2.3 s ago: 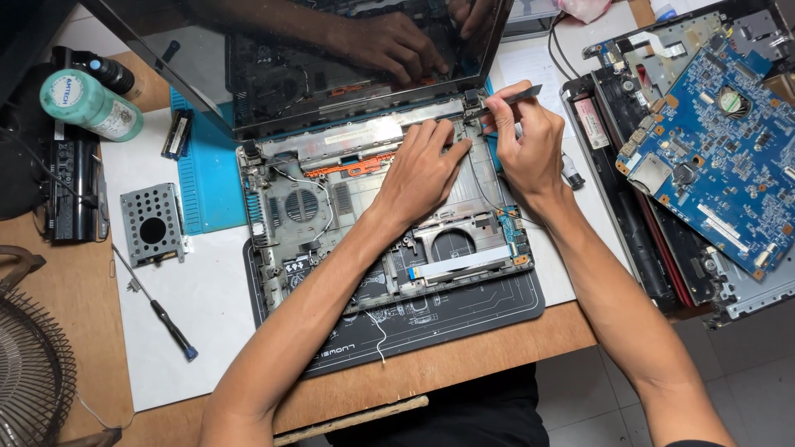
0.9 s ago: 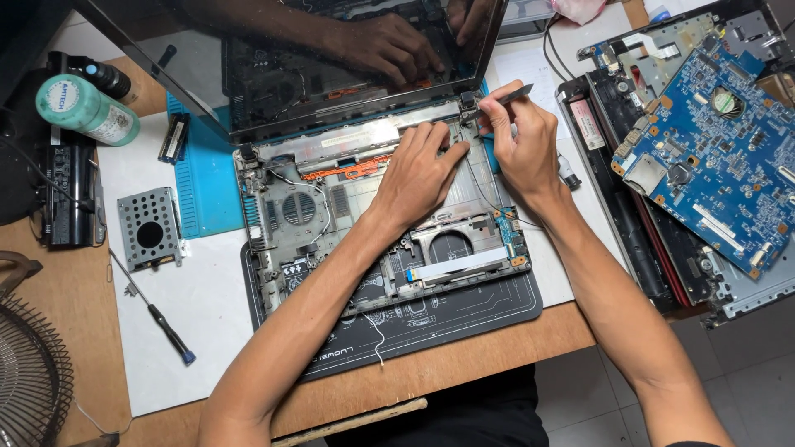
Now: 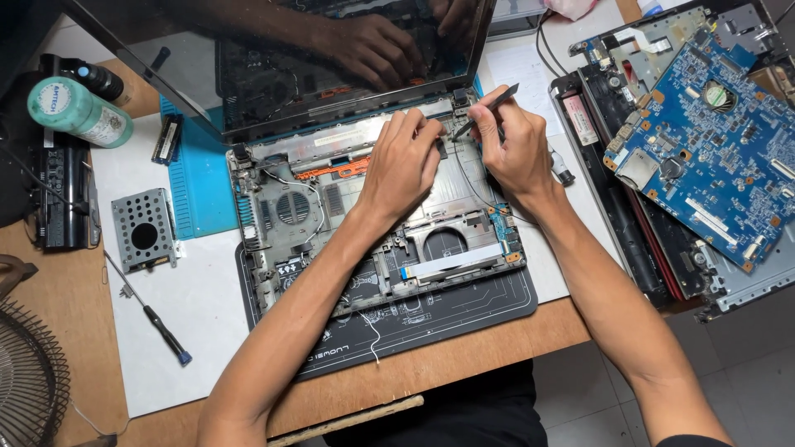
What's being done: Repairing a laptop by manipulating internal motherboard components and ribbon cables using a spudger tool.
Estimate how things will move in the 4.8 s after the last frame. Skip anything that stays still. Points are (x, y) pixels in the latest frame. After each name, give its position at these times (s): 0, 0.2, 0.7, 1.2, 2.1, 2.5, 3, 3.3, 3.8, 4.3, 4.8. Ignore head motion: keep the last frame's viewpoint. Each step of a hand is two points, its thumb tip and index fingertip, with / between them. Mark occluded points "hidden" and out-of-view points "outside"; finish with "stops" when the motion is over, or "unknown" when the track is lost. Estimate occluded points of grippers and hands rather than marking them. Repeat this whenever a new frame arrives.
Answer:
black flat spudger: (486, 112) (496, 108) (530, 101) (523, 99) (478, 104) (481, 103) (479, 109) (478, 110) (461, 152) (446, 159) (438, 161)
thin black wire: (468, 183) (467, 184) (470, 196) (454, 189) (439, 220) (443, 214) (441, 214) (433, 217) (411, 198) (387, 155) (355, 181)
left hand: (431, 146)/(437, 138) (432, 142)/(436, 136) (458, 176)/(462, 169) (438, 134)/(436, 136) (428, 158)/(427, 149) (454, 179)/(461, 170) (441, 170)/(434, 164) (430, 166)/(424, 152) (408, 156)/(407, 151) (379, 155)/(372, 161) (381, 179)/(369, 183)
right hand: (479, 108)/(476, 115) (488, 102)/(485, 111) (523, 99)/(514, 112) (516, 95)/(507, 110) (471, 110)/(473, 120) (476, 106)/(474, 117) (470, 111)/(470, 120) (467, 110)/(469, 118) (447, 155)/(444, 155) (440, 161)/(424, 154) (442, 166)/(417, 156)

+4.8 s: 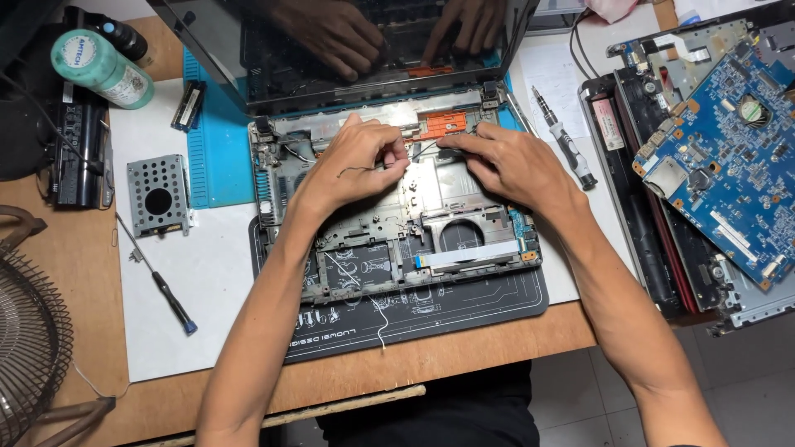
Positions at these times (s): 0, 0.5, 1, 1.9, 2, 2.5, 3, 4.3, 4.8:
black flat spudger: (465, 153) (462, 153) (451, 146) (449, 146) (450, 147) (462, 138) (466, 155) (573, 157) (627, 168)
thin black wire: (380, 165) (384, 161) (383, 157) (373, 159) (379, 159) (379, 171) (392, 177) (409, 203) (434, 192)
left hand: (407, 164)/(394, 168) (415, 176)/(408, 177) (421, 177)/(409, 177) (404, 162)/(398, 159) (401, 158)/(397, 153) (397, 159)/(404, 150) (395, 159)/(406, 150) (418, 161)/(409, 151) (433, 181)/(429, 136)
right hand: (468, 158)/(444, 145) (460, 160)/(444, 142) (466, 142)/(456, 142) (444, 151)/(449, 143) (444, 156)/(446, 146) (455, 147)/(455, 136) (467, 161)/(449, 151) (554, 166)/(559, 136) (605, 180)/(637, 149)

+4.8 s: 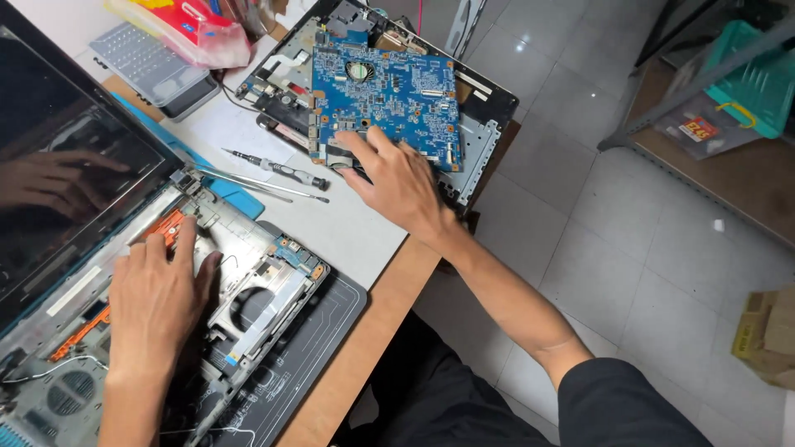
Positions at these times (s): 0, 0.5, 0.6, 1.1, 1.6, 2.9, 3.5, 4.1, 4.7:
black flat spudger: (348, 153) (388, 142) (386, 143) (361, 135) (230, 193) (246, 223) stops
thin black wire: (227, 261) hidden hidden hidden hidden (196, 283) (185, 280) (170, 291) (183, 281)
left hand: (216, 254)/(187, 221) (274, 211)/(254, 162) (283, 211)/(260, 157) (275, 218)/(262, 168) (235, 239)/(216, 208) (194, 261)/(190, 266) (199, 253)/(199, 260) (194, 271)/(199, 272) (203, 262)/(199, 268)
right hand: (343, 169)/(342, 137) (367, 161)/(387, 135) (366, 160)/(387, 135) (344, 156)/(361, 129) (245, 191)/(236, 185) (248, 224)/(223, 225) stops

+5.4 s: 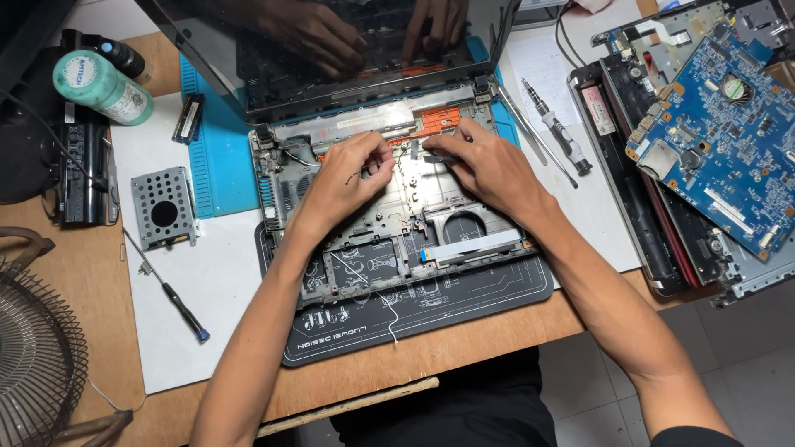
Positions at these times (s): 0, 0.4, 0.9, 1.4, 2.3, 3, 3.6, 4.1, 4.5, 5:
black flat spudger: (445, 158) (445, 158) (445, 158) (445, 157) (445, 159) (464, 137) (438, 151) (437, 152) (440, 163) (430, 170)
thin black wire: (368, 170) (368, 170) (369, 163) (376, 163) (381, 186) (389, 191) (392, 191) (398, 186) stops
left hand: (396, 166)/(389, 168) (394, 168)/(389, 170) (398, 154)/(393, 160) (401, 163)/(394, 168) (396, 193)/(394, 195) (400, 195)/(393, 195) (397, 198)/(392, 197) (404, 194)/(399, 196) (404, 201)/(398, 200) (401, 205)/(400, 200)
right hand: (448, 158)/(429, 148) (448, 159)/(429, 147) (448, 158)/(429, 147) (448, 159)/(429, 147) (446, 159)/(430, 148) (458, 132)/(440, 140) (426, 154)/(420, 155) (427, 154)/(420, 156) (430, 163)/(428, 164) (416, 174)/(416, 171)

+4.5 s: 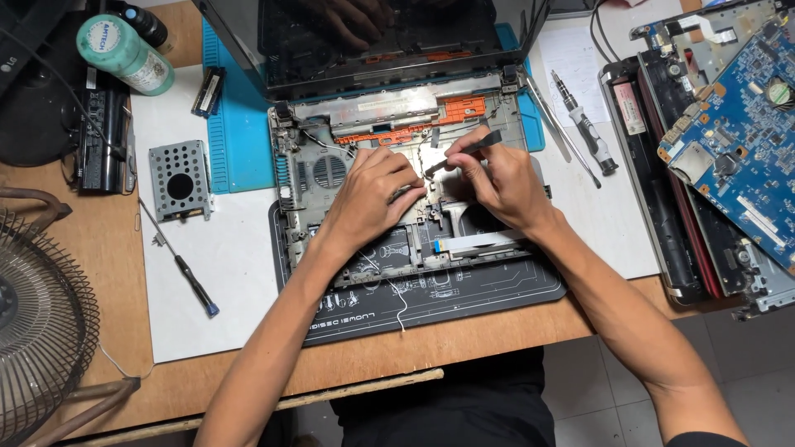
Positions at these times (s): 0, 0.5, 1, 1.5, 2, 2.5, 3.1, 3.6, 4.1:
black flat spudger: (463, 154) (452, 160) (455, 158) (467, 153) (464, 164) stops
thin black wire: (421, 174) (421, 174) (419, 182) (421, 183) (424, 184) (423, 187) (423, 189) stops
left hand: (422, 190)/(416, 189) (418, 195)/(418, 190) (411, 202)/(413, 196) (417, 195)/(413, 199) (421, 194)/(418, 196) (421, 198)/(417, 201) (419, 201)/(416, 203) (418, 203)/(415, 205) (419, 223)/(418, 228)
right hand: (453, 153)/(450, 154) (437, 163)/(437, 161) (442, 163)/(440, 160) (453, 157)/(453, 154) (452, 161)/(450, 167) (447, 168)/(445, 172) stops

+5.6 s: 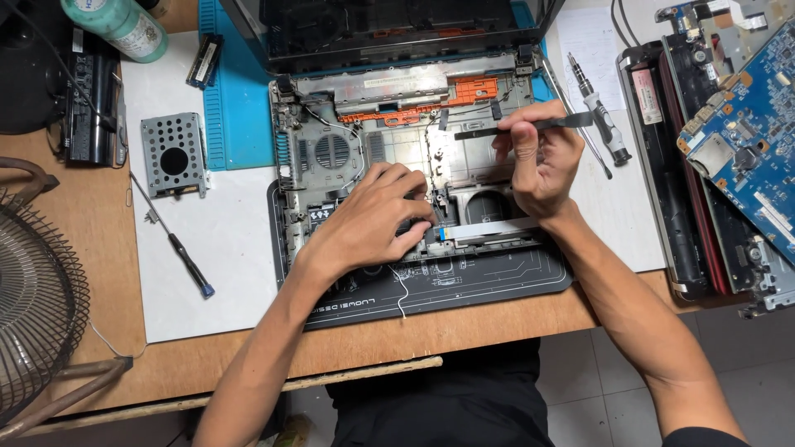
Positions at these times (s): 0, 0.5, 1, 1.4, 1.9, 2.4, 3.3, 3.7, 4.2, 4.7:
black flat spudger: (523, 128) (524, 128) (519, 133) (501, 142) (467, 171) (469, 169) (502, 148) (475, 138) (460, 128) (460, 117)
left hand: (424, 226)/(429, 225) (420, 225)/(424, 226) (417, 223)/(430, 223) (414, 226)/(431, 222) (416, 225)/(428, 222) (414, 227)/(431, 221) (406, 212)/(416, 206) (283, 121)/(294, 102) (324, 143)/(313, 100) (367, 167)/(374, 128)
right hand: (519, 123)/(501, 128) (520, 122)/(503, 126) (517, 128)/(503, 131) (489, 138)/(483, 143) (454, 164)/(454, 175) (458, 162)/(458, 178) (492, 149)/(481, 148) (467, 148)/(460, 147) (449, 150)/(451, 137) (459, 136)/(465, 130)

